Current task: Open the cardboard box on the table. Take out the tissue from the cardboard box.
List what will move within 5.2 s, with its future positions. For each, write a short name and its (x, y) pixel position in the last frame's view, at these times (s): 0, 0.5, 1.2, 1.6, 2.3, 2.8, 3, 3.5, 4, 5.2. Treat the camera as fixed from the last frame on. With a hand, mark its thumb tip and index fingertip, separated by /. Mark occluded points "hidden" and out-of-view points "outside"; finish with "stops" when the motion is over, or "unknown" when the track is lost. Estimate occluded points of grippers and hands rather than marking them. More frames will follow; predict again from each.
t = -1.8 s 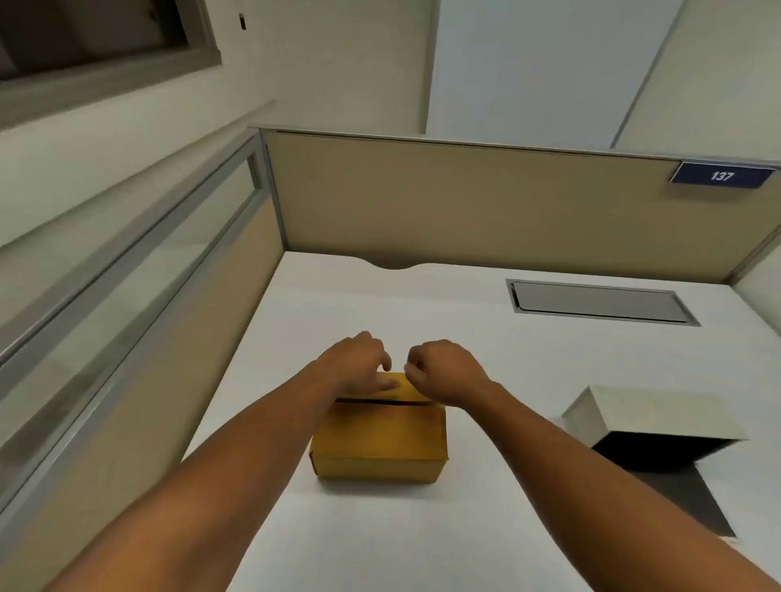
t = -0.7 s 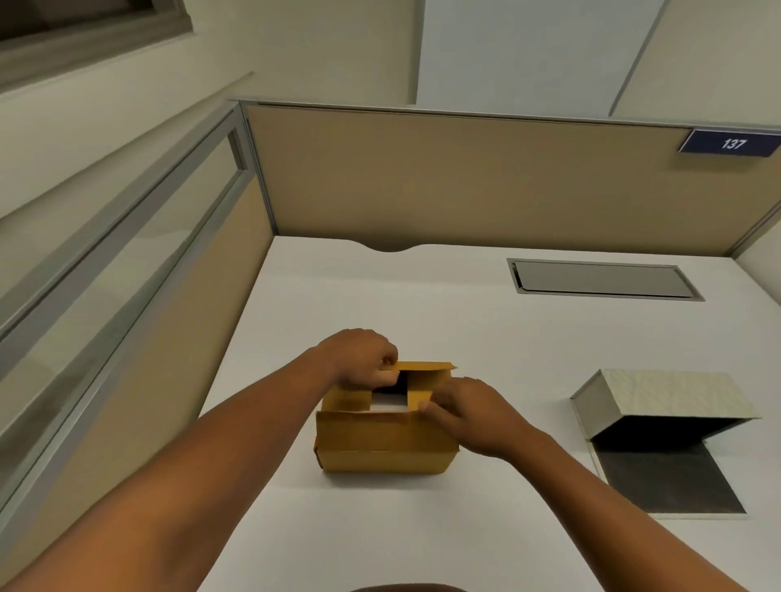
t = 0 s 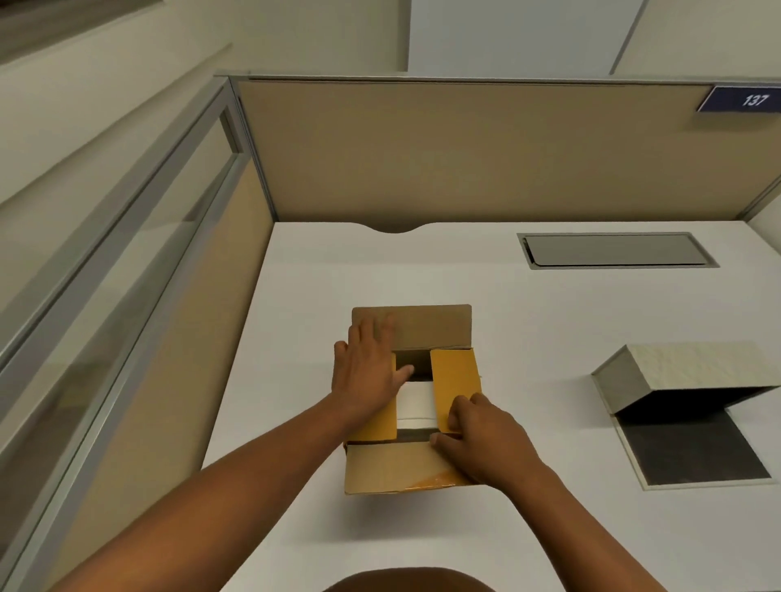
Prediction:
stack of white tissues: (415, 404) (415, 404) (415, 404) (426, 408) (420, 410) (419, 415) (418, 418) (421, 417) (425, 406) (492, 383)
left hand: (411, 365)/(389, 312) (397, 385)/(379, 329) (353, 346)/(361, 329) (420, 412)/(414, 377) (420, 428)/(404, 389) (422, 433)/(406, 393) (421, 436)/(408, 408) (424, 442)/(417, 402) (415, 434)/(416, 383) (470, 409)/(480, 338)
right hand: (430, 430)/(451, 421) (440, 410)/(464, 390) (526, 423)/(517, 425) (524, 387)/(540, 368) (514, 378)/(521, 358) (514, 378)/(519, 358) (513, 377)/(516, 356) (513, 373)/(517, 351) (508, 377)/(512, 353) (509, 410)/(562, 320)

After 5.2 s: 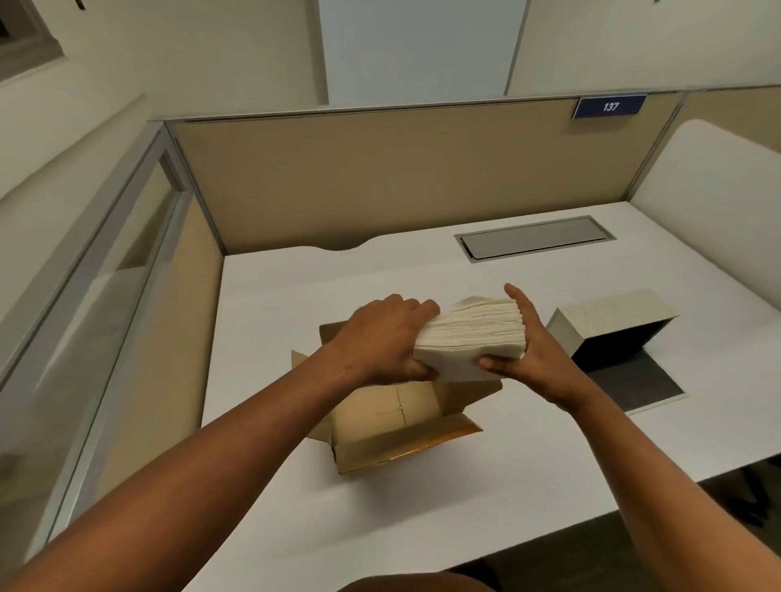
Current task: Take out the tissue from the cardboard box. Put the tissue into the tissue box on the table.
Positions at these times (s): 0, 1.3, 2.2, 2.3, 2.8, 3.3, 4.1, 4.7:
stack of white tissues: (458, 338) (715, 364) (669, 356) (673, 353) (669, 342) (658, 342) stops
left hand: (443, 372)/(441, 311) (629, 336)/(616, 349) (625, 352)/(601, 375) (626, 350)/(595, 371) (609, 348)/(582, 358) (595, 357)/(581, 360) (590, 363)/(561, 364) (585, 362)/(561, 364)
right hand: (474, 360)/(502, 284) (725, 348)/(694, 343) (682, 347)/(657, 357) (682, 344)/(660, 356) (664, 342)/(662, 344) (667, 342)/(652, 347) (665, 342)/(655, 337) (661, 348)/(652, 344)

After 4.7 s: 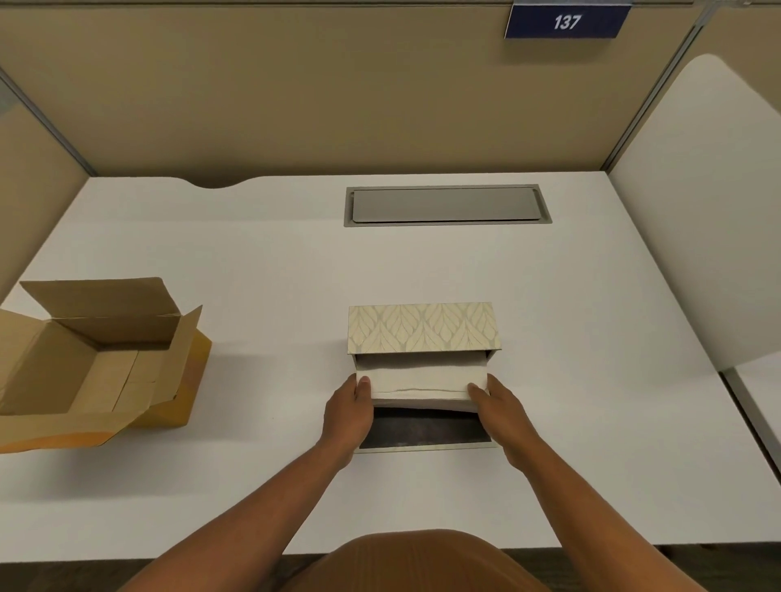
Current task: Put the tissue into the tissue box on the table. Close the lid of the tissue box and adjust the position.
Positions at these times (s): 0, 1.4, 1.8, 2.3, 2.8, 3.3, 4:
stack of white tissues: (422, 380) (428, 402) (428, 402) (428, 402) hidden hidden hidden
cream patterned tissue box: (423, 338) (423, 352) (422, 361) (422, 378) (425, 385) (427, 392) (425, 403)
left hand: (362, 378)/(354, 371) (367, 356)/(346, 312) (445, 452)/(432, 418) (452, 437)/(439, 410) (328, 388)/(337, 398) (368, 395)/(376, 395) (377, 416)/(370, 403)
right hand: (472, 382)/(485, 371) (490, 349)/(485, 343) (492, 359)/(489, 350) (493, 390)/(494, 361) (493, 406)/(497, 375) (512, 412)/(496, 400) (488, 403)/(484, 401)

